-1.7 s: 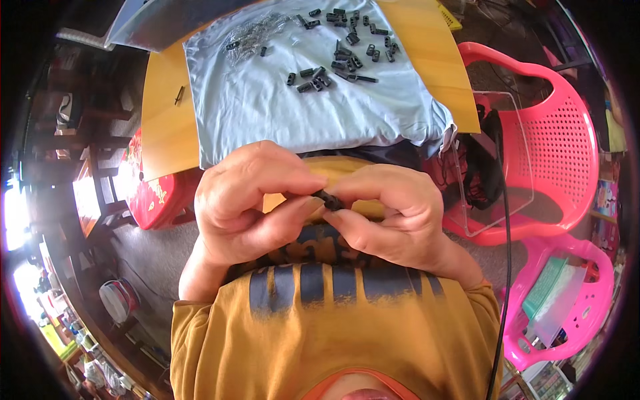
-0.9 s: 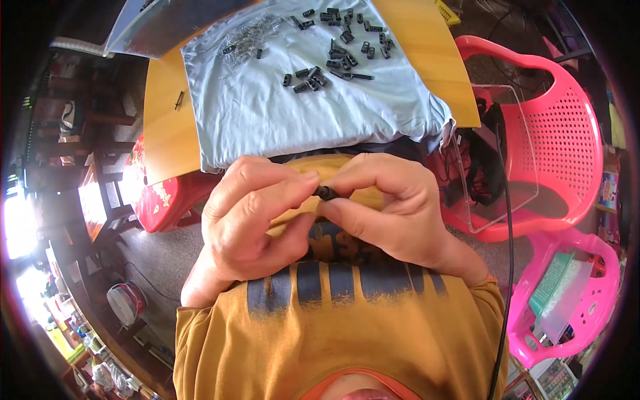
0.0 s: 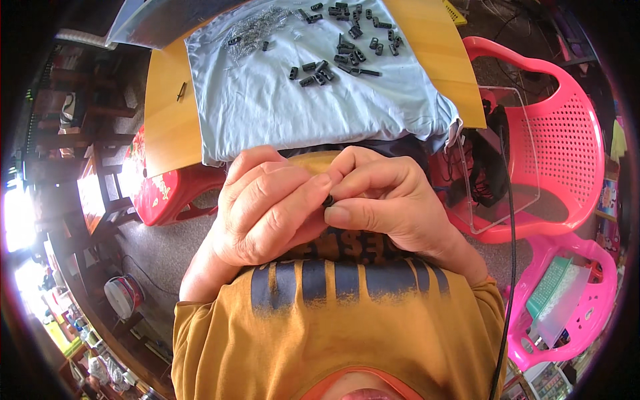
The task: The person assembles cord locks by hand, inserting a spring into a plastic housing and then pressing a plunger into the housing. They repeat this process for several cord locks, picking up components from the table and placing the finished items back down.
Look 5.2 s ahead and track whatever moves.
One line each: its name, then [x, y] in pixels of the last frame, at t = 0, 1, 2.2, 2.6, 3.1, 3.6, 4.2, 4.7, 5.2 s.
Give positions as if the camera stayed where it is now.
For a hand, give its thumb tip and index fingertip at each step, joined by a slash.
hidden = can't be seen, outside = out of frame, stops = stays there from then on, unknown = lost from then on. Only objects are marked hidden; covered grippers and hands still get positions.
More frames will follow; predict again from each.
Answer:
black plastic cord lock: [328, 201] [326, 213] hidden [331, 209] [328, 210] [330, 215] [323, 219] [264, 96] hidden
left hand: [328, 203]/[329, 174] [334, 212]/[331, 187] [331, 205]/[338, 181] [337, 215]/[340, 169] [335, 228]/[341, 173] [309, 222]/[339, 195] [300, 214]/[325, 212] [251, 98]/[260, 89] outside
right hand: [330, 220]/[330, 209] [330, 231]/[333, 225] [331, 222]/[330, 214] [340, 209]/[331, 209] [339, 208]/[318, 204] [340, 222]/[327, 218] [334, 228]/[317, 225] [313, 167]/[303, 182] [322, 120]/[311, 139]

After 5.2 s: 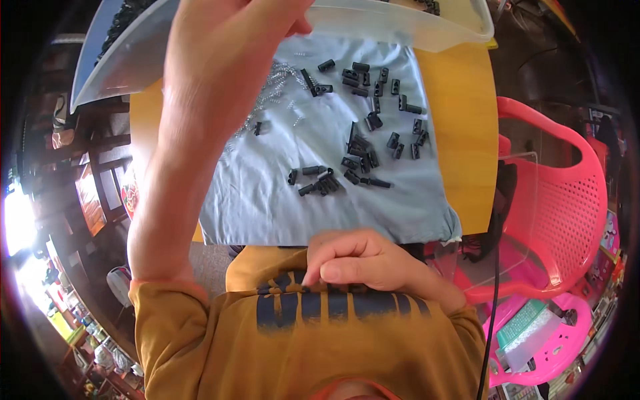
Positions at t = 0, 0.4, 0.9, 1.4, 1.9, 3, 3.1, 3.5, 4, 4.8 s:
black cord lock housing: [324, 89] [324, 89] [319, 145] [314, 209] [312, 197] [296, 180] [299, 181] [313, 189] [307, 197] [324, 185]
small metal spring: hidden hidden hidden [300, 124] [300, 124] [300, 124] [300, 124] [300, 124] [300, 124] [297, 147]
left hand: outside [292, 130]/[306, 109] [328, 124]/[339, 100] [310, 221]/[312, 192] [276, 201]/[278, 181] [268, 170]/[287, 167] [269, 169]/[288, 166] [272, 185]/[274, 171] [240, 152]/[234, 145] [298, 139]/[293, 134]
right hand: [321, 273]/[310, 283] [318, 262]/[309, 271] [321, 259]/[311, 268] [323, 207]/[305, 194] [307, 201]/[303, 192] [295, 193]/[279, 160] [297, 194]/[281, 162] [302, 199]/[303, 174] [300, 206]/[302, 185] [310, 198]/[315, 170]

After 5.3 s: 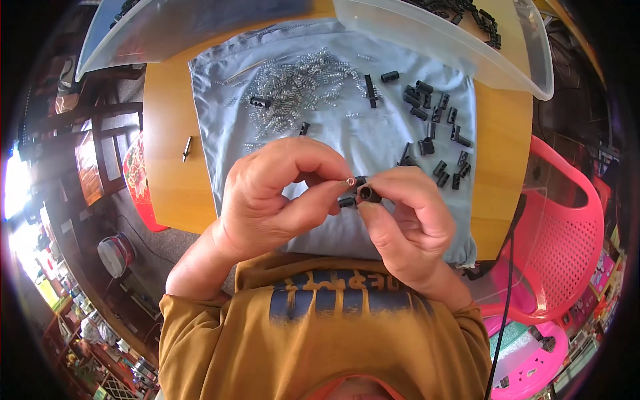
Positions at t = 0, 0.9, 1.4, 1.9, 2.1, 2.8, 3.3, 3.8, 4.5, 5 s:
black cord lock housing: [368, 194] [346, 198] [349, 205] [321, 223] [321, 217] [340, 223] [357, 274] [337, 359] [337, 356] [334, 347]
small metal spring: [351, 182] [346, 194] hidden hidden hidden [340, 223] [355, 277] [335, 361] [336, 358] hidden
black cord lock plunger: [304, 129] [304, 129] [304, 129] [304, 129] [304, 129] [303, 123] [328, 273] [307, 365] [327, 362] [325, 367]
left hand: [330, 188]/[335, 172] [334, 202]/[339, 179] [328, 217]/[329, 184] [317, 226]/[312, 210] [312, 221]/[314, 203] [307, 132]/[293, 130] [315, 270]/[315, 259] [297, 363]/[309, 355] [313, 360]/[322, 342] [318, 365]/[322, 352]
right hand: [358, 208]/[371, 187] [349, 210]/[358, 192] [349, 212]/[364, 196] [332, 229]/[331, 207] [327, 228]/[325, 201] [337, 225]/[348, 215] [345, 281]/[357, 277] [330, 360]/[338, 359] [329, 360]/[335, 357] [328, 351]/[336, 349]

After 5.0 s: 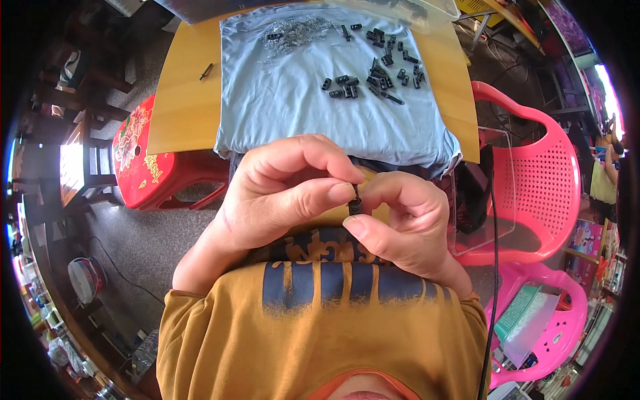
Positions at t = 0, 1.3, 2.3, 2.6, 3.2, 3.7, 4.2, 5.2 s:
black cord lock housing: [355, 208] [352, 210] [348, 219] [343, 220] [342, 220] [345, 216] [345, 221] [348, 229]
black cord lock plunger: [355, 193] [349, 194] [341, 207] [341, 214] [343, 215] [346, 209] [347, 213] [349, 214]
left hand: [344, 193]/[345, 178] [336, 188]/[344, 179] [327, 210]/[335, 200] [325, 211]/[334, 203] [328, 226]/[337, 211] [339, 229]/[353, 190] [340, 226]/[352, 190] [347, 241]/[354, 199]
right hand: [348, 220]/[358, 212] [347, 223]/[351, 217] [345, 235]/[347, 226] [342, 232]/[345, 223] [340, 242]/[338, 230] [346, 227]/[339, 218] [349, 218]/[340, 215] [354, 226]/[347, 226]

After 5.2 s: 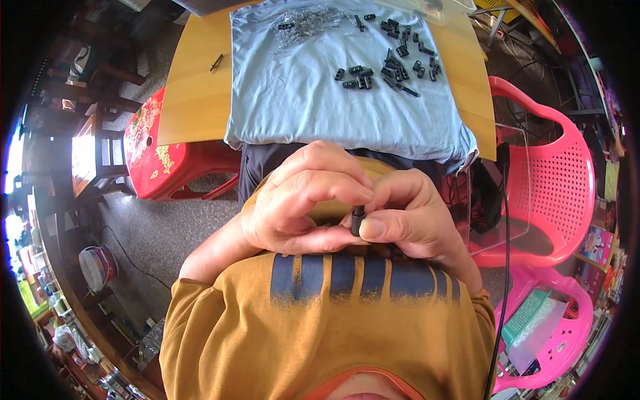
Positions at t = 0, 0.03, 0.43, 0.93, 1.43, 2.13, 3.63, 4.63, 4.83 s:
black cord lock housing: [357, 225] [356, 224] [358, 222] [356, 213] [361, 219] [355, 212] [350, 213] [348, 203] [340, 187]
black cord lock plunger: [359, 210] [358, 209] [358, 210] [356, 201] [360, 204] [354, 203] [350, 202] [350, 188] [341, 172]
left hand: [357, 237]/[364, 194] [357, 237]/[365, 195] [369, 236]/[364, 195] [365, 236]/[359, 187] [366, 234]/[367, 187] [336, 207]/[356, 194] [364, 229]/[370, 180] [358, 231]/[374, 172] [350, 217]/[363, 152]
right hand: [364, 223]/[357, 222] [363, 223]/[356, 223] [365, 221]/[359, 214] [364, 213]/[351, 207] [366, 211]/[356, 212] [361, 216]/[346, 202] [370, 207]/[352, 211] [368, 200]/[339, 195] [351, 184]/[336, 184]

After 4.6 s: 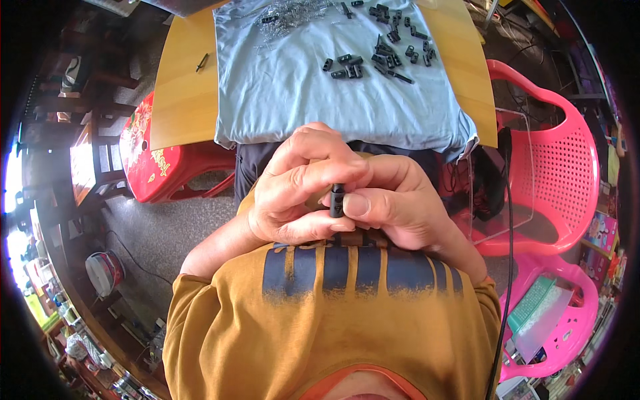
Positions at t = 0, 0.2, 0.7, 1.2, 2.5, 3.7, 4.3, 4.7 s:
black cord lock housing: [337, 204] [328, 187] [322, 120] [324, 15] hidden hidden hidden hidden
black cord lock plunger: [338, 188] [329, 170] [321, 108] [321, 10] hidden hidden hidden hidden
left hand: [351, 231]/[364, 170] [341, 218]/[351, 148] [320, 142]/[331, 95] [330, 31]/outside [368, 63]/[388, 48] [361, 65]/[356, 38] [357, 61]/[354, 39] [353, 62]/[352, 37]
right hand: [357, 201]/[326, 196] [339, 184]/[325, 184] [334, 109]/[320, 114] [334, 80]/[321, 87] [329, 145]/[322, 156] [372, 59]/[372, 41] [370, 56]/[369, 43] [361, 67]/[358, 35]

